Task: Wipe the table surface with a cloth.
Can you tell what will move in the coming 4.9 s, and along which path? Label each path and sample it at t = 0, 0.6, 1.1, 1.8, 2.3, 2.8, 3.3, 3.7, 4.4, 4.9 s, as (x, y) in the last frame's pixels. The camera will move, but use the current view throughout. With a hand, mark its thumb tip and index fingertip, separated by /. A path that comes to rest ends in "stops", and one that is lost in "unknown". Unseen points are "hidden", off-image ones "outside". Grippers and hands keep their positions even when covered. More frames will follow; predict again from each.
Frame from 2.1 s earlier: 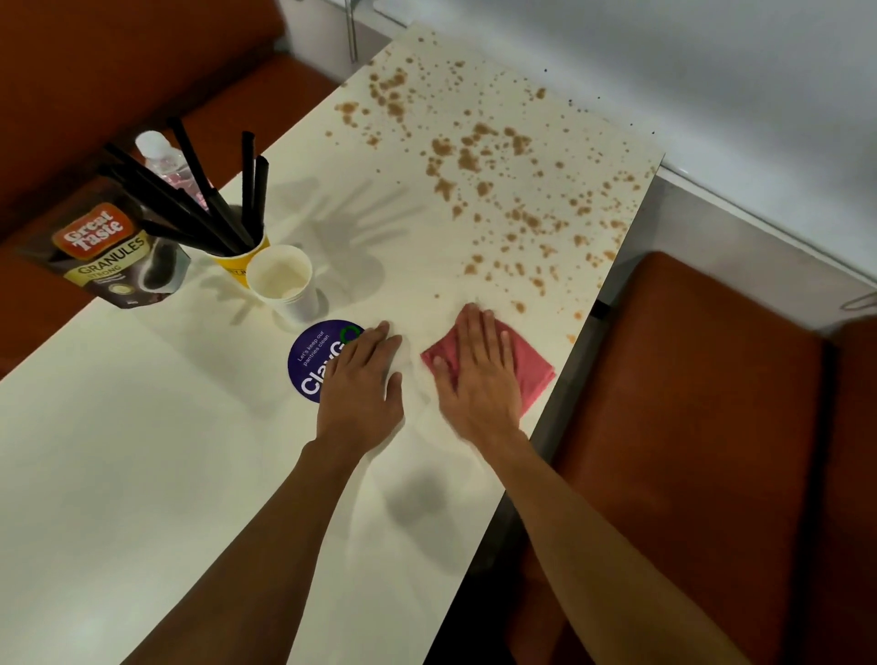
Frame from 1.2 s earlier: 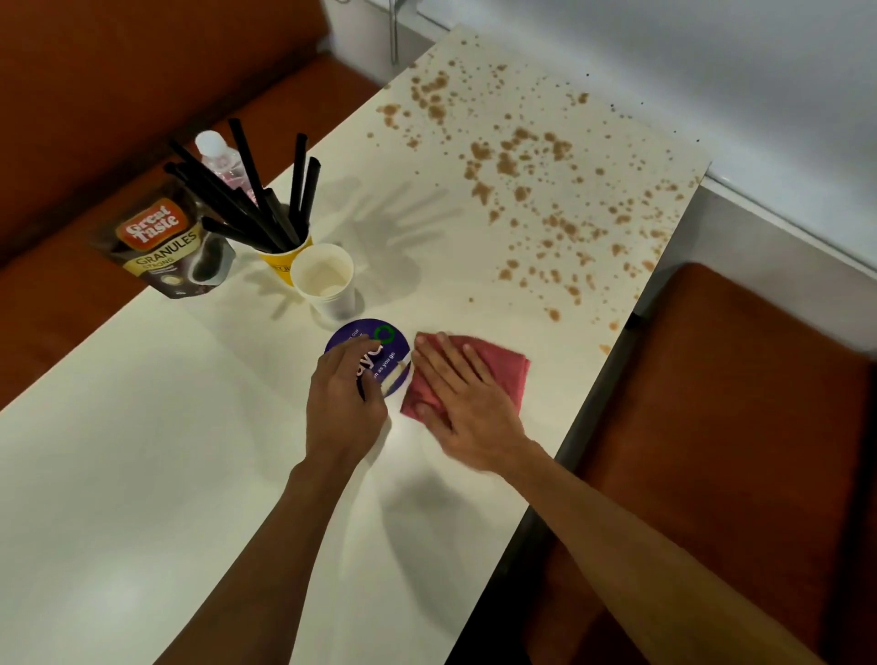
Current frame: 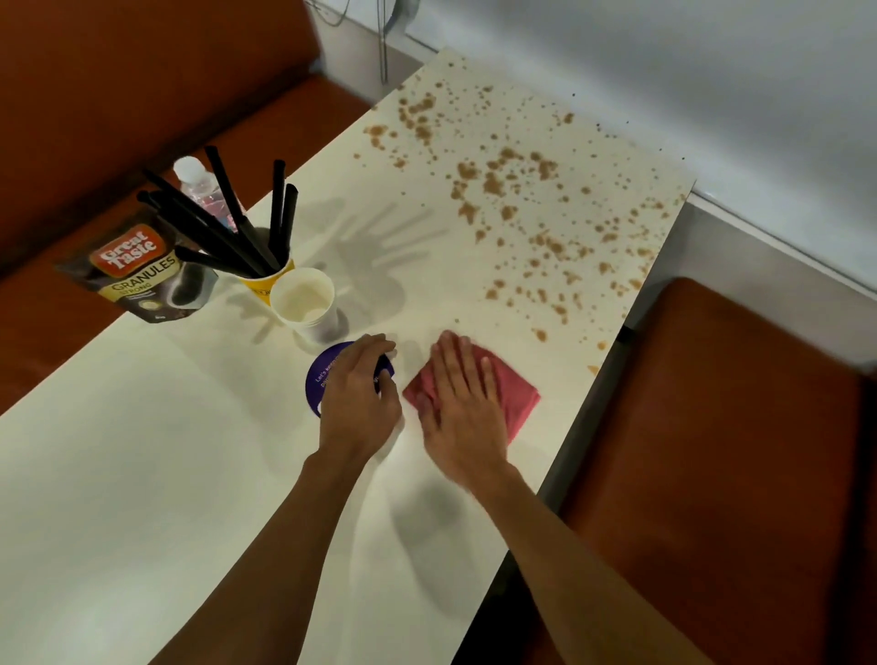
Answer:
pink folded cloth: (471, 392) (511, 388) (504, 359) (443, 336) (518, 407) (431, 314) (465, 363) (424, 310) (540, 395) (557, 392)
left hand: (381, 376)/(389, 346) (397, 365)/(405, 338) (378, 374)/(383, 342) (358, 387)/(358, 353) (395, 377)/(405, 350) (365, 379)/(361, 357) (361, 381)/(362, 360) (361, 381)/(361, 357) (453, 359)/(453, 332) (464, 360)/(456, 333)
right hand: (430, 389)/(447, 343) (468, 400)/(478, 350) (467, 365)/(475, 318) (406, 343)/(407, 304) (472, 397)/(514, 351) (383, 308)/(404, 268) (416, 364)/(443, 317) (376, 303)/(413, 263) (510, 368)/(560, 347) (540, 380)/(590, 365)

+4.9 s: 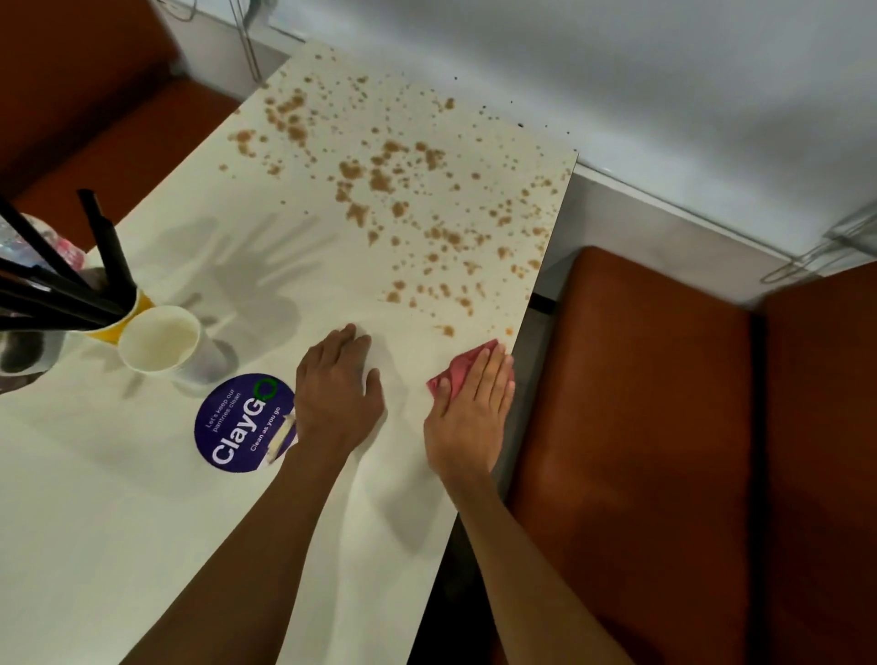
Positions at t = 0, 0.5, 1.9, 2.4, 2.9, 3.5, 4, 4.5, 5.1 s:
pink folded cloth: (470, 387) (470, 398) (482, 364) (485, 358) (488, 360) (477, 365) (465, 365) (480, 338) (469, 350)
left hand: (370, 372)/(361, 344) (373, 373)/(363, 345) (381, 366)/(373, 341) (382, 367)/(374, 341) (383, 365)/(373, 337) (383, 365)/(372, 334) (384, 370)/(373, 337) (382, 368)/(374, 333) (376, 348)/(364, 317)
right hand: (451, 377)/(498, 353) (451, 392)/(499, 367) (463, 360)/(504, 331) (471, 354)/(508, 326) (471, 359)/(511, 332) (452, 369)/(485, 325) (432, 358)/(483, 320) (453, 323)/(490, 296) (438, 344)/(463, 304)

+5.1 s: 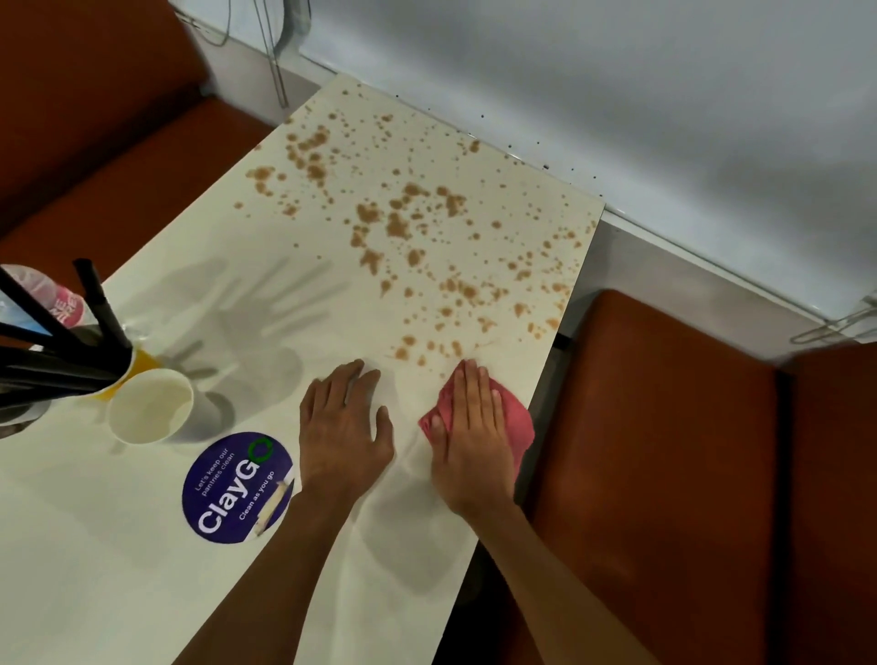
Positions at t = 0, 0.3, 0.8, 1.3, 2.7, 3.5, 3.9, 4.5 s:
pink folded cloth: (477, 421) (492, 393) (474, 427) (478, 423) (449, 408) (445, 407) (433, 410) (458, 409)
left hand: (378, 412)/(368, 376) (379, 411)/(369, 376) (378, 411)/(368, 376) (374, 411)/(369, 375) (348, 410)/(351, 373) (349, 410)/(351, 374) (344, 411)/(348, 375) (332, 415)/(346, 374)
right hand: (443, 412)/(473, 370) (457, 374)/(491, 343) (432, 422)/(457, 374) (444, 418)/(471, 372) (403, 397)/(425, 352) (399, 402)/(414, 354) (385, 407)/(400, 359) (414, 402)/(427, 355)

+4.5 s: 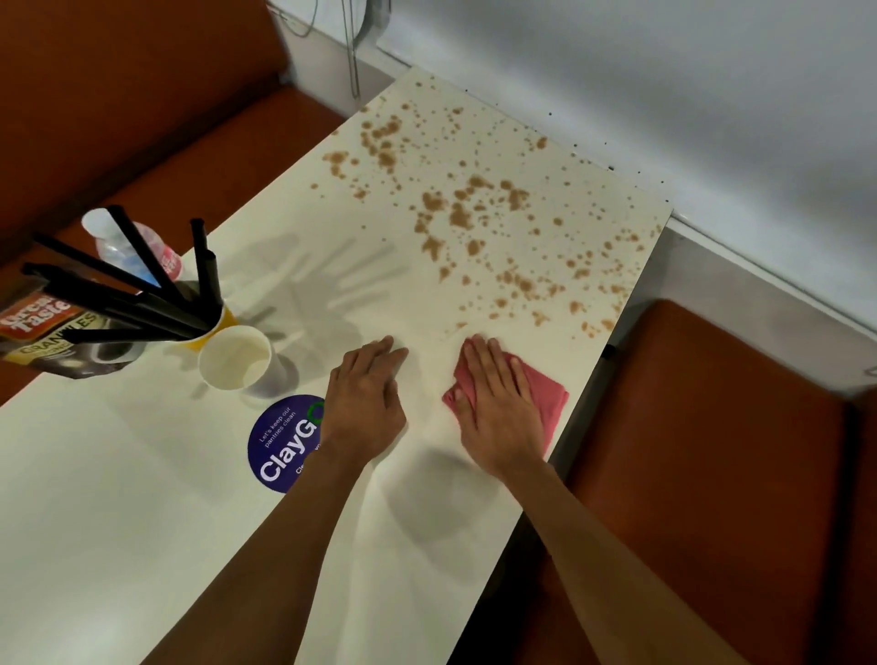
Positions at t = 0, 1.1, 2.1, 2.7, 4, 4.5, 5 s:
pink folded cloth: (506, 399) (443, 403) (462, 409) (533, 393) (525, 370) (520, 360) (545, 371)
left hand: (384, 391)/(400, 354) (337, 412)/(334, 373) (339, 409)/(338, 370) (421, 358)/(421, 330) (415, 360)/(421, 327) (404, 359)/(417, 326) (428, 348)/(436, 324)
right hand: (464, 387)/(479, 344) (403, 422)/(392, 374) (423, 421)/(418, 373) (491, 386)/(507, 344) (486, 357)/(505, 320) (481, 334)/(507, 303) (510, 344)/(540, 316)

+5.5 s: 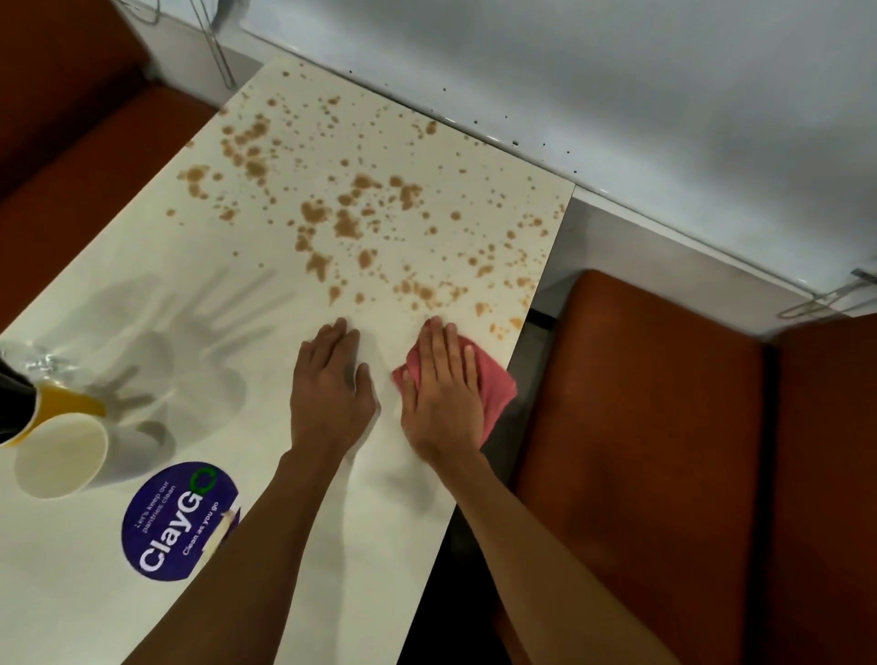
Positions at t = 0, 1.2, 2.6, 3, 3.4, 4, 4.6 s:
pink folded cloth: (454, 381) (445, 367) (447, 380) (439, 375) (420, 377) (396, 333) (332, 379)
left hand: (360, 368)/(349, 336) (356, 374)/(351, 335) (340, 381)/(346, 338) (336, 384)/(340, 343) (312, 380)/(311, 342) (280, 381)/(287, 347) (228, 405)/(217, 363)
right hand: (409, 369)/(434, 328) (396, 354)/(419, 312) (401, 384)/(406, 336) (394, 383)/(398, 335) (373, 387)/(375, 338) (349, 321)/(375, 280) (284, 397)/(279, 347)

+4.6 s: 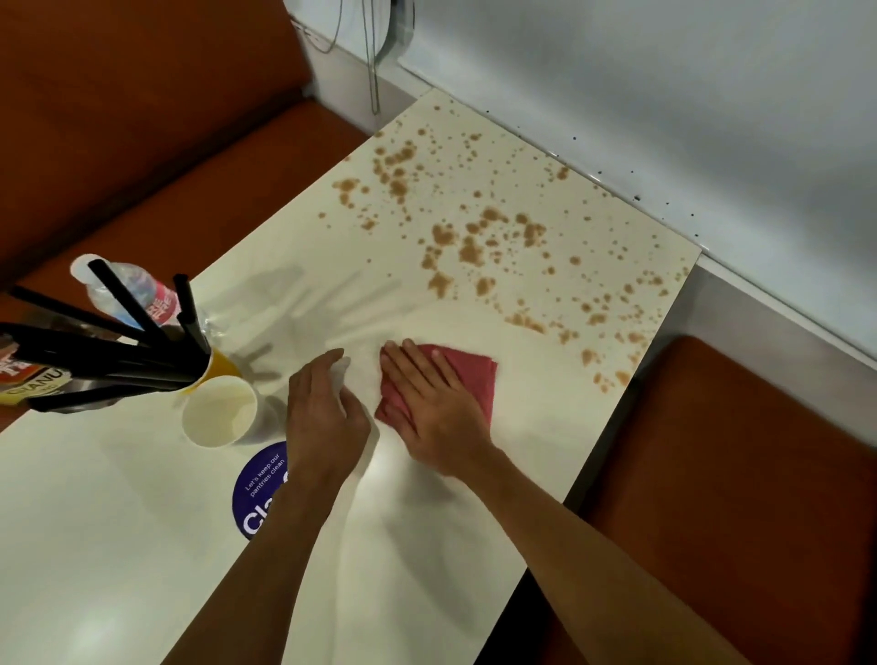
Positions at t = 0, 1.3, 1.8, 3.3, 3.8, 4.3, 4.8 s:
pink folded cloth: (437, 394) (561, 425) (563, 408) (559, 372) (496, 354) (477, 344) (453, 343)
left hand: (343, 397)/(342, 357) (503, 378)/(506, 346) (503, 381)/(512, 362) (575, 397)/(561, 350) (520, 345)/(497, 319) (504, 342)/(485, 301) (480, 348)/(463, 305)
right hand: (392, 401)/(395, 354) (525, 419)/(558, 384) (543, 403)/(575, 356) (611, 383)/(609, 360) (562, 383)/(570, 359) (558, 381)/(572, 352) (558, 382)/(573, 349)

